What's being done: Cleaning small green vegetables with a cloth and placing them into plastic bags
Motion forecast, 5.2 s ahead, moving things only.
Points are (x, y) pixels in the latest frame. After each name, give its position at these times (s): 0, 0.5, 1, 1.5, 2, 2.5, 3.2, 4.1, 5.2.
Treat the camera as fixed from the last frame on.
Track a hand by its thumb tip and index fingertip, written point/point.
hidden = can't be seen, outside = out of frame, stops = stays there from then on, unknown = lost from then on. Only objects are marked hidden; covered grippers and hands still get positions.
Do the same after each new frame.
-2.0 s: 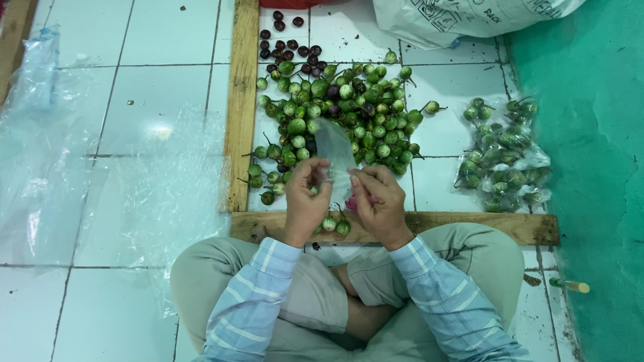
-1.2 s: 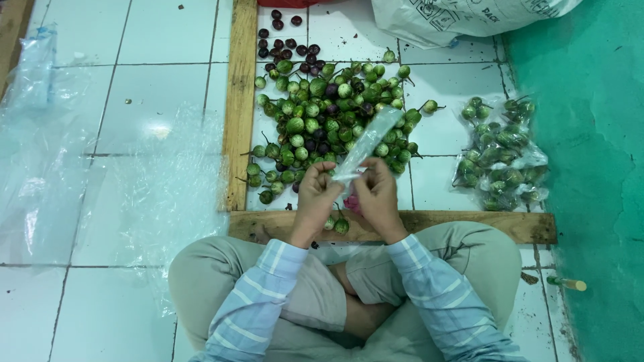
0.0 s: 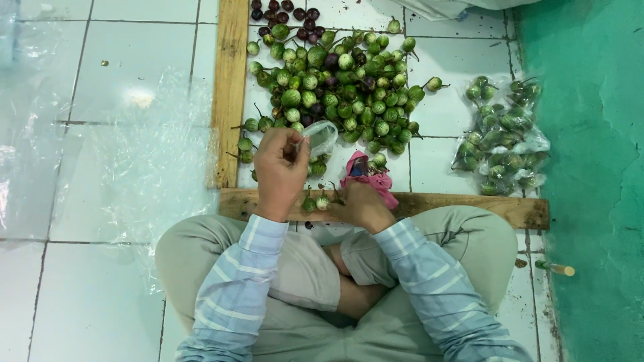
small clear plastic bag: (319, 140) (318, 138) (335, 150) (345, 158) (339, 154) (340, 158) (342, 159) (342, 159) (339, 169)
round green eggplant: (339, 205) (338, 205) (346, 161) (347, 159) hidden hidden hidden hidden hidden
pale striped round eggplant: (322, 202) (322, 202) (322, 202) (322, 202) (322, 202) (323, 201) (361, 173) hidden hidden
green and white round eggplant: (309, 204) (309, 204) (309, 204) (309, 204) (309, 204) (309, 204) (309, 204) (309, 204) (345, 167)
left hand: (304, 136)/(300, 141) (299, 138)/(298, 140) (319, 144)/(321, 136) (335, 151)/(338, 148) (322, 142)/(327, 140) (320, 143)/(325, 140) (325, 144)/(328, 142) (324, 146)/(330, 145) (333, 152)/(339, 152)
right hand: (328, 210)/(345, 205) (330, 216)/(344, 199) (344, 168)/(346, 145) (349, 155)/(353, 149) (377, 149)/(371, 151) (323, 211)/(325, 193) (358, 184)/(349, 165) (332, 198)/(330, 198) (343, 172)/(340, 155)

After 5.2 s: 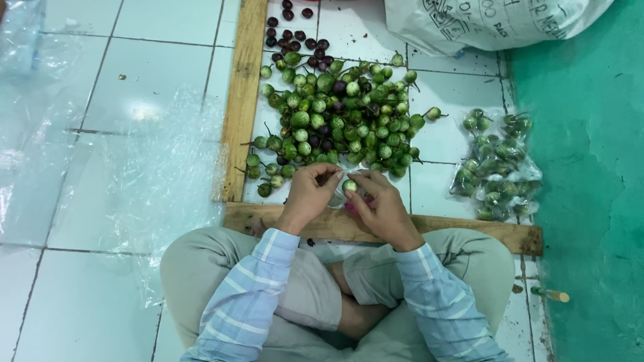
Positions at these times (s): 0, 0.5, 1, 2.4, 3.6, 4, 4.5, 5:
small clear plastic bag: (343, 189) (343, 192) (349, 197) (353, 194) (377, 177) (373, 183) (351, 199) (382, 225)
left hand: (338, 172)/(343, 172) (337, 180)/(337, 178) (339, 193)/(347, 184) (368, 211)/(368, 178) (363, 198)/(365, 200) (351, 196)/(350, 200) (341, 204)/(343, 197) (354, 198)/(363, 202)
right hand: (348, 192)/(345, 176) (354, 195)/(354, 188) (355, 197)/(353, 191) (366, 188)/(353, 183) (393, 184)/(390, 153) (394, 189)/(389, 151) (364, 193)/(355, 191) (349, 199)/(353, 213)

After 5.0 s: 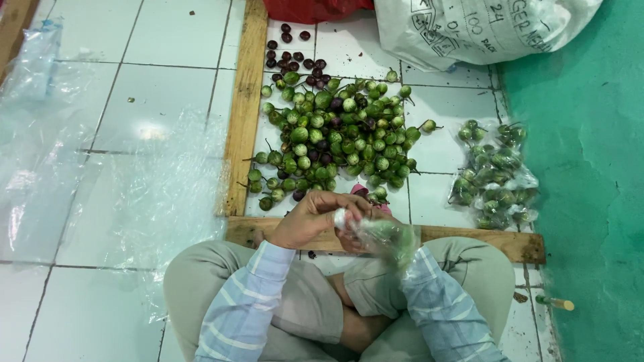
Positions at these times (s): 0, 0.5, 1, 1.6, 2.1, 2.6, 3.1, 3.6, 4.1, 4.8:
small clear plastic bag: (380, 237) (353, 210) (351, 201) (365, 195) (351, 204) (345, 208) (345, 210) (390, 215) (463, 204) (504, 186)
left hand: (353, 211)/(361, 215) (359, 206)/(361, 203) (349, 194)/(354, 185) (357, 193)/(359, 188) (352, 194)/(353, 196) (343, 194)/(343, 204) (341, 197)/(343, 203) (384, 219)/(386, 207) (450, 205)/(447, 189) (487, 205)/(490, 188)
right hand: (348, 212)/(352, 226) (354, 199)/(350, 198) (350, 206)/(351, 187) (366, 196)/(367, 176) (356, 197)/(368, 180) (351, 202)/(349, 197) (349, 210)/(352, 208) (397, 196)/(401, 192) (486, 189)/(488, 190) (499, 176)/(499, 175)

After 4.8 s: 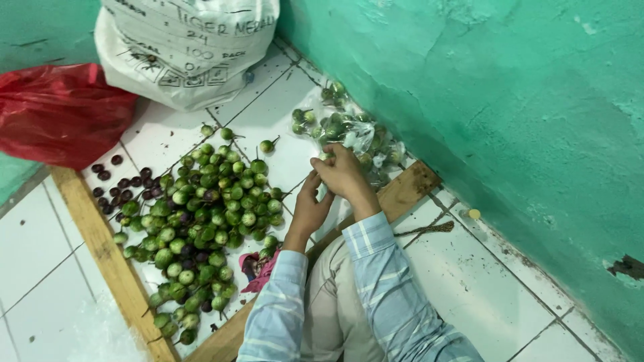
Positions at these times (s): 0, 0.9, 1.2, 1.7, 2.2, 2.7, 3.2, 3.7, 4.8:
pink cloth: (259, 270) (248, 309) (234, 305) (231, 291) (215, 307) (208, 290) (214, 285) (214, 252) (195, 272)
green eggplant with stem: hidden hidden hidden hidden hidden hidden hidden (195, 275) (196, 262)
left hand: (336, 184)/(332, 163) (296, 315)/(302, 307) (296, 328)/(303, 323) (235, 308)/(230, 298) (213, 293)/(217, 295) (193, 288)/(207, 309) (226, 286)/(233, 289) (198, 268)/(198, 262) (202, 253)/(202, 249)
right hand: (313, 163)/(324, 152) (244, 304)/(250, 291) (238, 313)/(235, 295) (239, 272)/(245, 269) (202, 289)/(218, 281) (224, 271)/(225, 261) (185, 290)/(218, 277) (211, 232)/(219, 233) (186, 261)/(194, 249)

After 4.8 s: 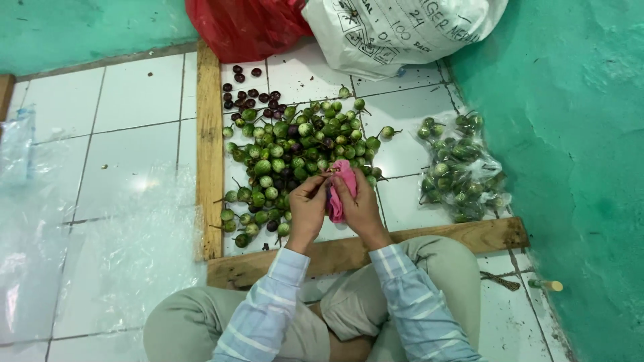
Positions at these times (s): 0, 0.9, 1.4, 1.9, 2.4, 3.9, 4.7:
pink cloth: (341, 188) (324, 232) (324, 220) (329, 202) (326, 208) (322, 215) (324, 220)
green eggplant with stem: (328, 183) (311, 225) (316, 218) (297, 211) (315, 221) (310, 214) (310, 218)
left hand: (329, 180)/(333, 177) (312, 226)/(314, 221) (322, 227)/(323, 212) (301, 210)/(295, 203) (328, 227)/(319, 220) (315, 221)/(309, 203) (309, 217)/(308, 208)
right hand: (335, 176)/(336, 172) (319, 221)/(316, 224) (323, 210)/(319, 217) (341, 186)/(327, 179) (313, 218)/(319, 200) (307, 211)/(312, 220) (315, 220)/(319, 221)

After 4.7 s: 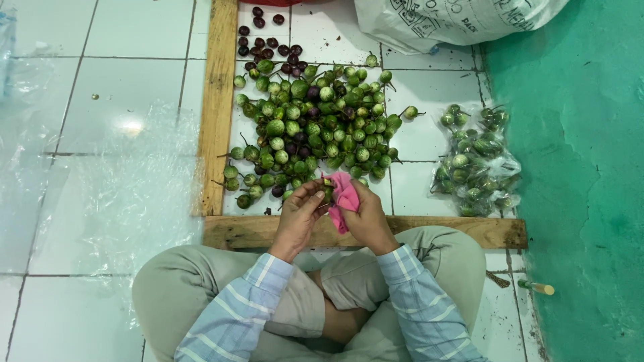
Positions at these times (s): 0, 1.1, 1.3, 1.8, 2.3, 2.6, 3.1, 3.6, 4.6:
pink cloth: (343, 199) (351, 194) (343, 203) (360, 186) (338, 200) (349, 190) (367, 175) (333, 193) (342, 195)
left hand: (324, 193)/(323, 183) (321, 192)/(327, 176) (332, 199)/(330, 180) (329, 193)/(327, 177) (325, 198)/(321, 184) (331, 201)/(325, 183) (334, 203)/(333, 188) (329, 191)/(324, 181) (339, 204)/(332, 186)
right hand: (334, 198)/(338, 200) (346, 170)/(342, 176) (328, 190)/(327, 201) (365, 172)/(347, 172) (339, 210)/(341, 204) (332, 199)/(338, 186) (363, 171)/(363, 168) (329, 207)/(339, 198) (337, 188)/(329, 180)

